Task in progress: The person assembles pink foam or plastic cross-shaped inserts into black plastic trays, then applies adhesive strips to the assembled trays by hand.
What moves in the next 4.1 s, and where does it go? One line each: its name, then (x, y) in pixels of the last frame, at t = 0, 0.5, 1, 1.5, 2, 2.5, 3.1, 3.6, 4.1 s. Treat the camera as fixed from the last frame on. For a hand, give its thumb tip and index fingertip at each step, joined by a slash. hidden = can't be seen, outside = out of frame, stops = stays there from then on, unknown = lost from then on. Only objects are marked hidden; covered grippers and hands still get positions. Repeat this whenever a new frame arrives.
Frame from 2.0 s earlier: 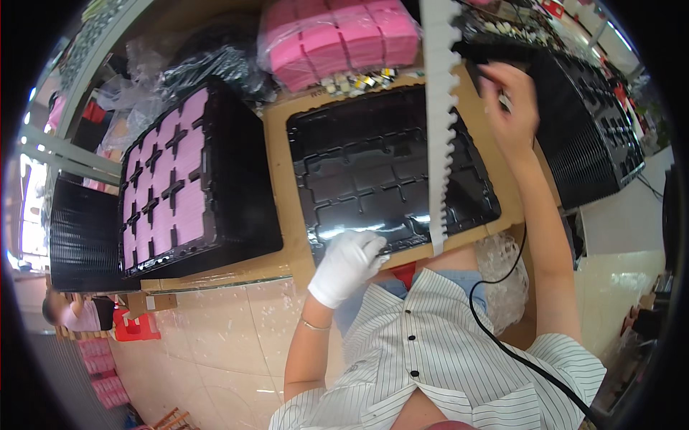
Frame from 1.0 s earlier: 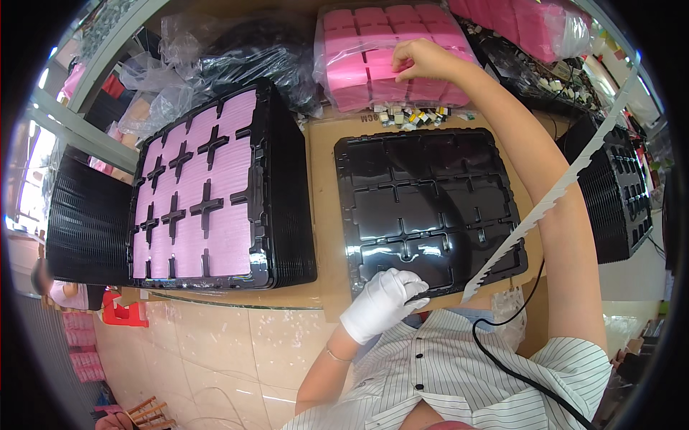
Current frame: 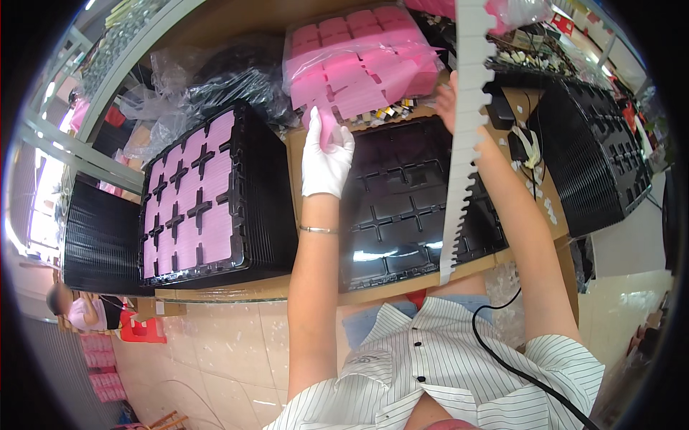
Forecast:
black plastic tray: (415, 204) (415, 204) (415, 204) (415, 204) (415, 204) (415, 204) (415, 204) (415, 204) (406, 185)
pink foam insert sheet: (371, 84) (373, 96) (414, 171) (409, 193) (409, 193) (410, 193) (411, 198) (421, 213) (411, 191)
long white adhesive tab strip: (466, 145) (466, 145) (466, 145) (466, 145) (466, 145) (466, 145) (466, 145) (423, 190) (460, 170)
left hand: (312, 116)/(314, 109) (299, 138)/(306, 125) (352, 229)/(325, 210) (353, 252)/(340, 235) (389, 172)/(381, 160) (354, 182)/(347, 163) (363, 269)/(360, 263) (453, 255)/(447, 247) (334, 246)/(307, 233)
right hand: (453, 69)/(438, 76) (459, 83)/(423, 76) (482, 195)/(483, 179) (477, 214)/(490, 187) (432, 162)/(431, 149) (459, 157)/(457, 151) (488, 240)/(485, 231) (455, 267)/(451, 259) (520, 219)/(507, 211)

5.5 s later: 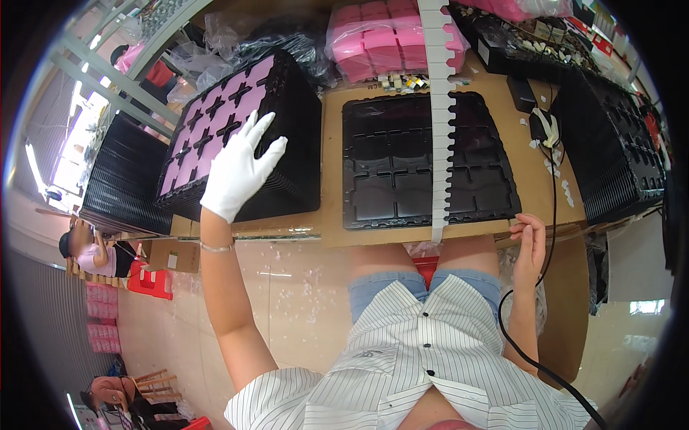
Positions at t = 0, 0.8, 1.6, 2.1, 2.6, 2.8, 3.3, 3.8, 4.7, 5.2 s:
long white adhesive tab strip: (440, 118) (427, 133) (352, 122) (368, 127) (337, 105) (351, 87) (341, 86) (380, 72) (474, 174) (408, 133)
left hand: (282, 147)/(269, 114) (453, 194)/(442, 192) (337, 179)/(336, 175) (348, 165)/(348, 164) (351, 130)/(349, 130) (352, 115)/(348, 109) (351, 120)/(353, 119) (369, 93)/(366, 95) (421, 194)/(419, 186) (405, 187)/(403, 179)
right hand: (526, 225)/(519, 216) (443, 232)/(447, 217) (367, 120)/(369, 119) (382, 123)/(381, 118) (402, 144)/(392, 138) (394, 119)/(376, 114) (375, 136)/(376, 125) (391, 123)/(377, 124) (445, 216)/(443, 205) (447, 224)/(444, 220)

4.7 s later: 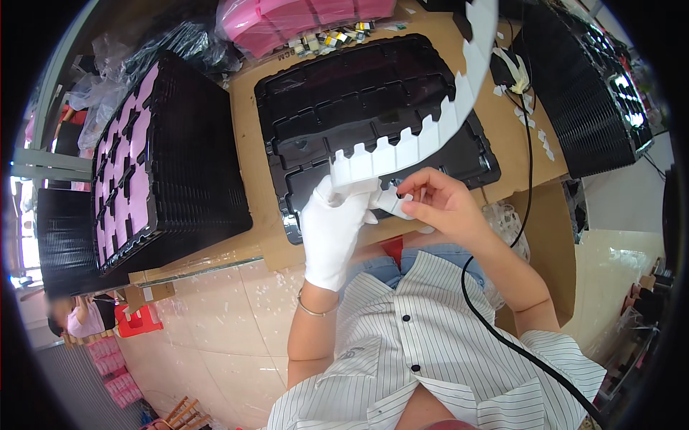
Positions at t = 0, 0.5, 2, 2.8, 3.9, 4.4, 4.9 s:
long white adhesive tab strip: (431, 138) (338, 101) (275, 94) (285, 139) (378, 148) (300, 139) (293, 140)
left hand: (367, 186)/(363, 173) (345, 177)/(341, 166) (334, 179)/(332, 178) (304, 209)/(304, 209) (289, 214)/(287, 206) (295, 216)/(300, 214) (305, 201)/(301, 200)
right hand: (403, 207)/(398, 191) (407, 219)/(403, 217) (428, 56)/(430, 57) (340, 236)/(338, 231) (341, 213)/(336, 207) (345, 208)/(331, 202) (353, 209)/(341, 203)

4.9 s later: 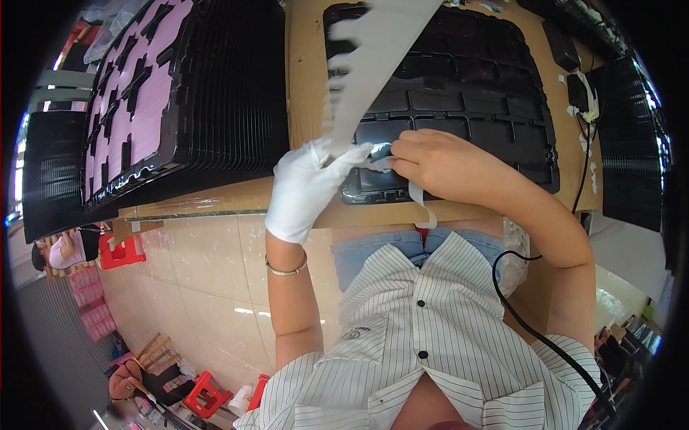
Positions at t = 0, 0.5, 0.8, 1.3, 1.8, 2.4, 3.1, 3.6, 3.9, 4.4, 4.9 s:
long white adhesive tab strip: (361, 81) (384, 65) (455, 82) (513, 121) (512, 121) (511, 111) (506, 122) (533, 106) (495, 45) (551, 56) (551, 56)
left hand: (359, 154)/(352, 151) (422, 129)/(408, 132) (452, 157)/(432, 139) (465, 170)/(456, 159) (467, 165)/(456, 156) (464, 163)/(452, 158) (462, 161)/(452, 156) (478, 221)/(477, 188) (454, 201)/(442, 170) (446, 157)/(431, 118) outside
right hand: (409, 176)/(397, 167) (436, 166)/(438, 154) (461, 188)/(463, 185) (471, 190)/(477, 184) (476, 209)/(484, 201) (526, 142)/(534, 144) (527, 150)/(532, 150) (526, 265)/(534, 266) (601, 161)/(605, 159) outside outside

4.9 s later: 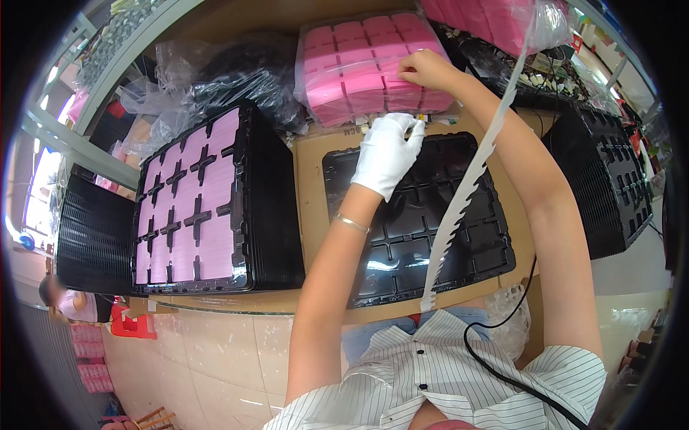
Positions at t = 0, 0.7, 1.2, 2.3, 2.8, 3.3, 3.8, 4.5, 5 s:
black plastic tray: (416, 217) (416, 217) (416, 217) (416, 217) (416, 217) (416, 217) (416, 217) (413, 244) (182, 189)
pink foam insert sheet: (371, 64) (387, 129) (431, 188) (425, 213) (417, 215) (419, 214) (423, 216) (416, 246) (180, 187)
left hand: (423, 128)/(419, 122) (301, 156)/(335, 142) (364, 242)/(346, 233) (361, 276)/(342, 297) (371, 184)/(365, 181) (363, 245)/(362, 231) (362, 277)/(342, 257) (320, 335)/(288, 315) (126, 267)/(122, 264)
right hand: (401, 75)/(401, 70) (485, 133)/(473, 128) (495, 232)/(496, 216) (499, 243)/(507, 222) (439, 166)/(440, 162) (481, 222)/(476, 212) (494, 257)/(491, 248) (551, 236)/(534, 223) (539, 232)/(525, 226)

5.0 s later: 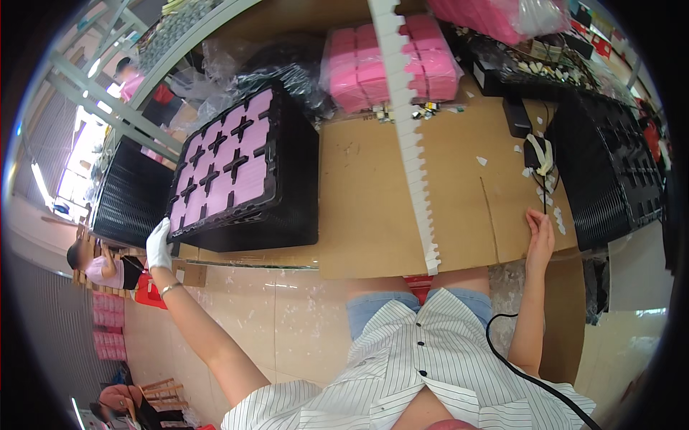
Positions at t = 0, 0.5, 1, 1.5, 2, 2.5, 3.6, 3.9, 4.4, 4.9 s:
stack of black plastic trays: (619, 163) (619, 163) (619, 163) (619, 163) (619, 163) (619, 163) (624, 152) (633, 153) (616, 203) (525, 175)
left hand: (163, 219)/(160, 218) (274, 166)/(257, 135) (273, 170)/(265, 144) (438, 214)/(475, 212) (582, 223)/(598, 215) (599, 224)/(624, 194) (619, 193)/(647, 164) (630, 193)/(658, 182) (561, 257)/(550, 183) (409, 211)/(418, 203)
right hand: (546, 216)/(532, 210) (540, 215)/(526, 214) (546, 227)/(532, 224) (613, 249)/(607, 247) (611, 240)/(605, 235) (608, 247)/(601, 238) (630, 213)/(621, 199) unknown

